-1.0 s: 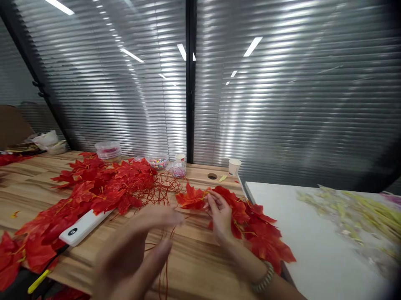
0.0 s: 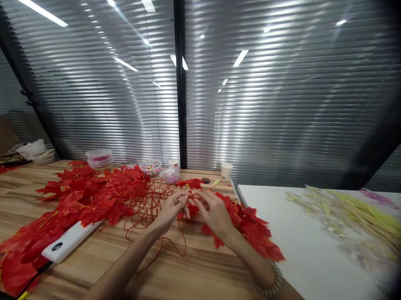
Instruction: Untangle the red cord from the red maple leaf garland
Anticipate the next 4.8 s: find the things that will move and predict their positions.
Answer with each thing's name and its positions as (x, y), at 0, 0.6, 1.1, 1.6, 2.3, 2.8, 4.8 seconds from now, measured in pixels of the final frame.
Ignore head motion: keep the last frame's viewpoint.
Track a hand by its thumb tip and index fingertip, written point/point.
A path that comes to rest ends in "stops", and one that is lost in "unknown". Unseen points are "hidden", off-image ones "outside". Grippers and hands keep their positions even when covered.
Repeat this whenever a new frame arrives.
red maple leaf garland: (243, 221) (237, 220) (236, 222) stops
red maple leaf sprig: hidden hidden hidden hidden hidden (98, 196) (181, 215)
left hand: (189, 196)/(192, 197) (193, 210)/(195, 211) (191, 210)/(189, 208) (188, 210)/(186, 208) (82, 212)/(89, 205) (93, 185)/(94, 185) (186, 209)/(189, 207)
right hand: (198, 199)/(193, 193) (193, 204)/(189, 207) (191, 208)/(185, 206) (191, 214)/(184, 211) (187, 215)/(182, 213) (187, 218)/(182, 217) (194, 212)/(188, 210)

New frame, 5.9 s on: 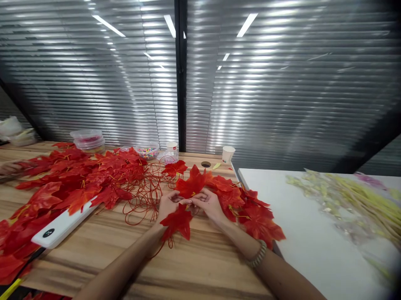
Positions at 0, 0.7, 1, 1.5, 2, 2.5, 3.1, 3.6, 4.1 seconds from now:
red maple leaf sprig: (186, 201) (187, 202) (188, 202) (188, 202) (188, 202) (188, 201) (188, 201) (188, 199) (189, 190)
right hand: (191, 200)/(194, 197) (191, 199)/(193, 197) (191, 198)/(193, 196) (192, 200)/(194, 196) (191, 200)/(194, 197) (192, 199)/(194, 196) (192, 199)/(192, 195) (192, 198)/(192, 198) (206, 185)/(207, 185)

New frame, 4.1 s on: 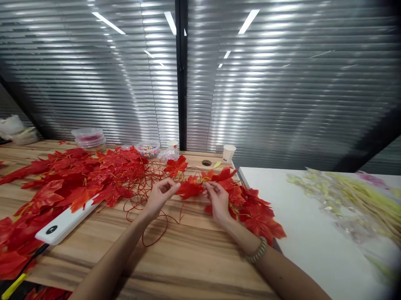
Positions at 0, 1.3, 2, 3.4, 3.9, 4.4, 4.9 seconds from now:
red maple leaf sprig: (190, 188) (188, 187) (188, 196) stops
left hand: (180, 186)/(176, 192) (184, 191)/(189, 188) (187, 192)/(191, 183) (176, 181)/(178, 178) (174, 180)/(176, 177) (180, 185)/(182, 183) (180, 186)/(183, 184)
right hand: (206, 184)/(207, 183) (202, 187)/(205, 191) (192, 198)/(188, 199) stops

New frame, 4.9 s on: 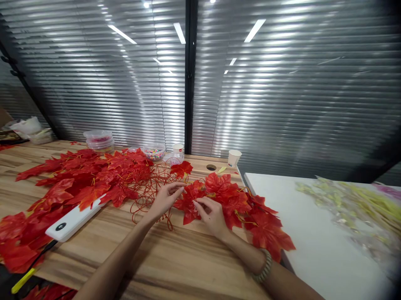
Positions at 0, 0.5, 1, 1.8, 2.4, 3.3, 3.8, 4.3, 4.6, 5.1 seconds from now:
left hand: (186, 189)/(188, 186) (186, 190)/(188, 188) (187, 191)/(190, 189) (188, 192)/(190, 190) (188, 192)/(191, 190) (188, 194)/(191, 192) stops
right hand: (196, 203)/(193, 205) (195, 203)/(193, 206) (195, 204)/(192, 206) (193, 205)/(190, 207) (193, 206)/(190, 208) (191, 208)/(188, 209) (191, 208)/(188, 210) (190, 209)/(187, 210) (190, 209)/(187, 210) (193, 206)/(189, 208)

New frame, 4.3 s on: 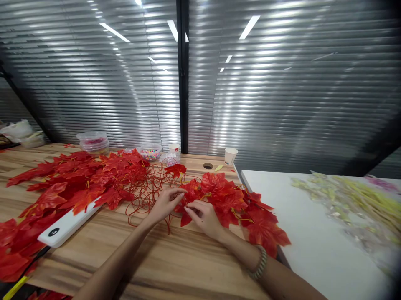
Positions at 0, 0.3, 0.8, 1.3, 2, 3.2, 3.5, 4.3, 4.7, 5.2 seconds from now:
left hand: (185, 195)/(189, 193) (185, 195)/(189, 194) (185, 195)/(189, 193) (188, 195)/(189, 193) (190, 200)/(192, 199) stops

